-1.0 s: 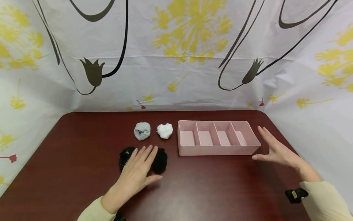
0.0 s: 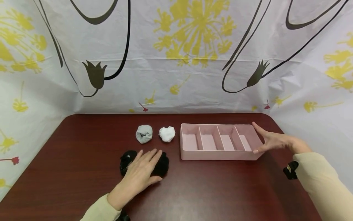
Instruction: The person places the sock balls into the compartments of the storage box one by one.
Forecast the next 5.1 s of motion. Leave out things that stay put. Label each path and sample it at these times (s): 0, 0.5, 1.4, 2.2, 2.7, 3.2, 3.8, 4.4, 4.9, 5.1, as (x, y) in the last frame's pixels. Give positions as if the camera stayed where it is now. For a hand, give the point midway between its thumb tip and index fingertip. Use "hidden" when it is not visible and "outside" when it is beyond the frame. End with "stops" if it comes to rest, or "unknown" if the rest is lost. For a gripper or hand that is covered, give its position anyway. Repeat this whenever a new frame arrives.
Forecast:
black sock ball: (162, 164) (162, 164) (165, 163) (187, 135) (195, 138) (195, 140) (193, 143) (191, 141) stops
left hand: (164, 165) (165, 165) (169, 164) (192, 136) (198, 139) (197, 140) (195, 142) (195, 139) (157, 150) (145, 157)

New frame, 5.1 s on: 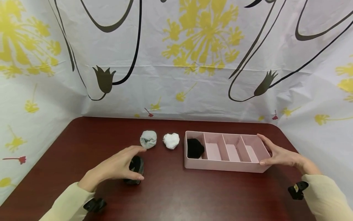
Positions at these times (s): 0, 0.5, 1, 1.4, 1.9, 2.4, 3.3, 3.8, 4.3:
black and dark grey sock ball: (134, 169) (135, 169) (136, 167) (148, 158) (185, 141) (211, 139) (216, 148) (216, 151) (216, 151)
left hand: (148, 163) (141, 169) (142, 168) (153, 159) (190, 141) (216, 139) (222, 149) (220, 153) (222, 152)

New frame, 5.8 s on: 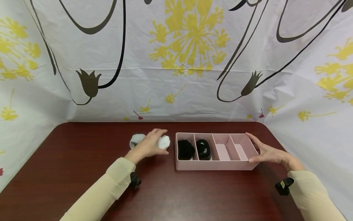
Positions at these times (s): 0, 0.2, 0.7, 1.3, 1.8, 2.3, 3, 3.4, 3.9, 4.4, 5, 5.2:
white sock ball: (163, 142) (164, 143) (164, 144) (164, 142) (173, 134) (209, 140) (228, 145) (230, 148) (229, 151) stops
left hand: (170, 142) (171, 142) (170, 143) (170, 141) (181, 134) (216, 140) (233, 146) (234, 150) (232, 153) (231, 155) (233, 154) (236, 151)

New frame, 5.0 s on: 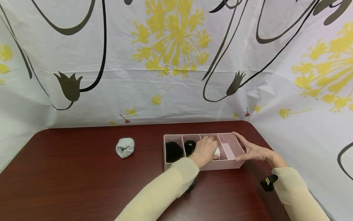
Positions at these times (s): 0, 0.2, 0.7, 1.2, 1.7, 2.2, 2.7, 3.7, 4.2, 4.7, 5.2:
light grey sock ball: (125, 147) (125, 147) (125, 147) (125, 147) (125, 147) (125, 147) (127, 147) (133, 143) (153, 136) (178, 135) (211, 138)
left hand: (221, 153) (223, 150) (214, 147) (180, 141) (151, 143) (134, 148) (133, 146) (137, 142) (158, 136) (184, 135) (214, 138)

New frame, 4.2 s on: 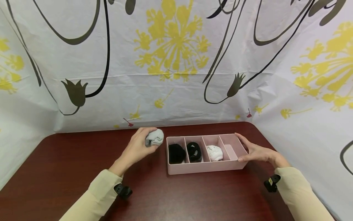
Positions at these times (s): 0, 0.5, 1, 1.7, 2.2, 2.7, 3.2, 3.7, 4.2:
light grey sock ball: (155, 138) (180, 136) (212, 139) (229, 142) (236, 145) (237, 148) (237, 152) (236, 154) (237, 155)
left hand: (160, 138) (185, 137) (216, 139) (231, 142) (237, 144) (239, 146) (238, 151) (238, 151) (239, 155)

